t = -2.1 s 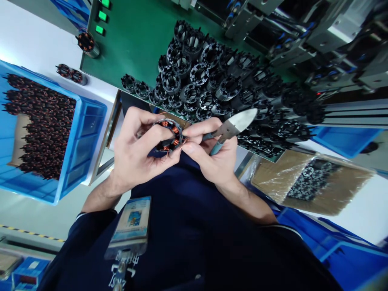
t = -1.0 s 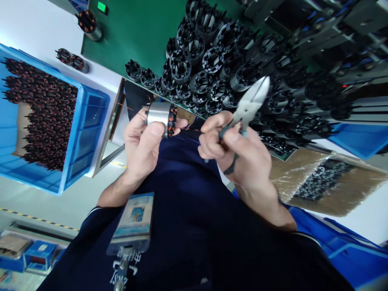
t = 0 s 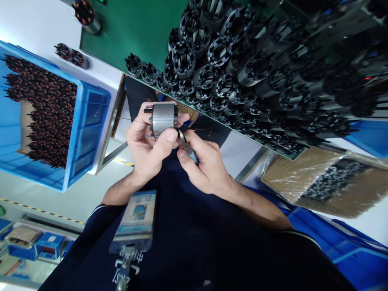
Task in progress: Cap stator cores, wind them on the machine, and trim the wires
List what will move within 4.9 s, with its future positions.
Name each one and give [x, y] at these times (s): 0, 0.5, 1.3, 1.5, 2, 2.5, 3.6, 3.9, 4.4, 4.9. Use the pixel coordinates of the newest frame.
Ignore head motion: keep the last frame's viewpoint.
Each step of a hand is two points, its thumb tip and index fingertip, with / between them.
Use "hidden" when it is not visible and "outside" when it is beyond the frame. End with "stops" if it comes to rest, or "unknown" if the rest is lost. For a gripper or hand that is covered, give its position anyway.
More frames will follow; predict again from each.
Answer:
copper-wound stator: [163, 119] [159, 119] [22, 117] [17, 117] hidden hidden hidden hidden hidden hidden
teal-handled wire cutters: [185, 143] [179, 127] [186, 131] [181, 131] [178, 133] [195, 127] [258, 110] [251, 107] [192, 140] [189, 136]
copper-wound stator: [87, 16] [87, 16] [87, 16] [87, 16] [87, 16] [106, 49] [175, 114] [171, 103] [167, 104] [163, 109]
left hand: [173, 135]/[167, 124] [163, 115]/[158, 124] [20, 108]/[26, 117] [14, 107]/[34, 118] [98, 53]/[77, 30] [112, 47]/[105, 62] [189, 137]/[178, 134] [177, 114]/[183, 101] [174, 126]/[182, 111] [173, 115]/[171, 116]
right hand: [177, 153]/[175, 154] [177, 136]/[173, 137] [180, 139]/[180, 139] [177, 139]/[178, 140] [171, 140]/[171, 140] [180, 132]/[175, 128] [217, 145]/[222, 149] [224, 128]/[206, 132] [184, 146]/[176, 142] [180, 143]/[170, 139]

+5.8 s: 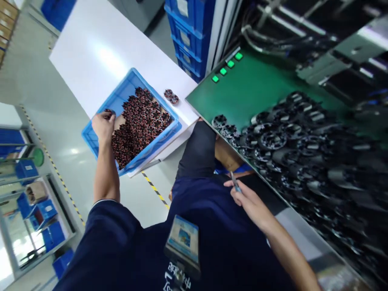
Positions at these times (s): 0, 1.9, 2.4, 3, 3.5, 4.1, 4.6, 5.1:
teal-handled wire cutters: [235, 184] [214, 89] stops
left hand: [115, 117]/[114, 118] [115, 103]/[113, 94] [214, 140]/[211, 129] unknown

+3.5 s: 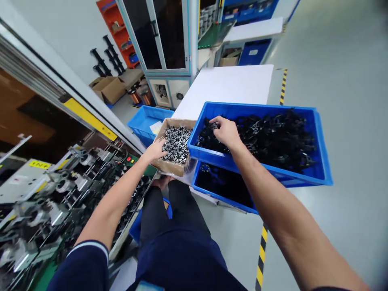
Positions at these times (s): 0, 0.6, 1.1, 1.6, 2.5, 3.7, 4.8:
steel stator core: hidden hidden [154, 144] [121, 207] [137, 204] [138, 196] [148, 201]
steel stator core: hidden hidden hidden [121, 226] [134, 216] [138, 211] [146, 216]
black plastic pronged cap: hidden [212, 126] [214, 124] [123, 210] [140, 205] [140, 196] [150, 200]
black plastic pronged cap: hidden hidden hidden [134, 216] [144, 210] [145, 211] [149, 215]
left hand: [168, 152]/[167, 143] [177, 146]/[175, 142] [157, 131]/[160, 137] [112, 198]/[133, 194] [134, 205]/[150, 194] [133, 187]/[144, 191] [141, 189]/[155, 197]
right hand: [215, 131]/[210, 123] [208, 127]/[206, 122] [208, 123]/[208, 122] [131, 207]/[121, 209] [142, 206]/[134, 201] [147, 223]/[143, 207] [154, 228]/[146, 212]

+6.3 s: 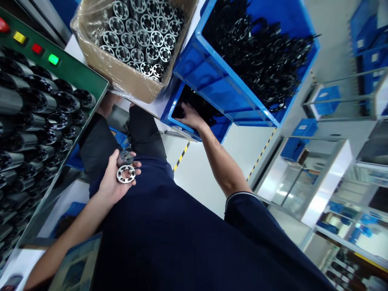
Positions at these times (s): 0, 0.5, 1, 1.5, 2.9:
steel stator core: [125, 158] [121, 157] [113, 158] [120, 165] [98, 149]
steel stator core: [126, 174] [125, 173] [117, 174] [123, 187] [114, 170]
black plastic end cap: hidden hidden [199, 112] [131, 164] [108, 145]
black plastic end cap: hidden hidden hidden [152, 161] [141, 164]
left hand: [120, 152]/[134, 155] [120, 145]/[128, 151] [106, 146]/[122, 151] [106, 158]/[140, 147] [115, 144]/[112, 135]
right hand: [170, 118]/[176, 107] [175, 119]/[176, 108] [191, 111]/[194, 106] [135, 163]/[128, 154] [146, 181]/[137, 167]

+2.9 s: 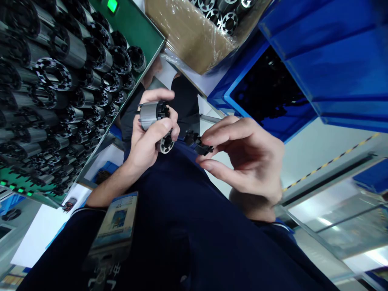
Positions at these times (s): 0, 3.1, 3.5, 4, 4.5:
left hand: [175, 111]/[167, 101] outside outside outside outside
right hand: [197, 164]/[202, 146] outside outside outside outside

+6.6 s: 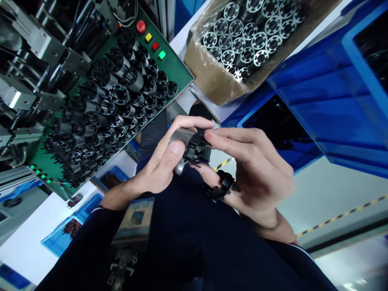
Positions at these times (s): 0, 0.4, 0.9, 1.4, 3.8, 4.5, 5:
steel stator core: [182, 141] [185, 145] [175, 123] [170, 120] [177, 140] stops
steel stator core: [180, 166] [179, 157] [178, 148] [176, 146] [176, 152] stops
black plastic pronged cap: [198, 150] [199, 150] [180, 122] [178, 117] hidden hidden hidden
black plastic pronged cap: [221, 185] [216, 179] [216, 159] [188, 148] hidden hidden hidden
left hand: [180, 145]/[212, 126] [197, 154]/[215, 127] [151, 104]/[181, 120] [143, 93]/[182, 107] [171, 133]/[185, 139] [175, 135]/[180, 132] [174, 135]/[180, 133]
right hand: [200, 164]/[203, 137] [194, 169]/[196, 139] [200, 155]/[212, 149] [187, 161]/[185, 139] [262, 119]/[280, 110] [274, 116]/[286, 112] [274, 114]/[272, 119]

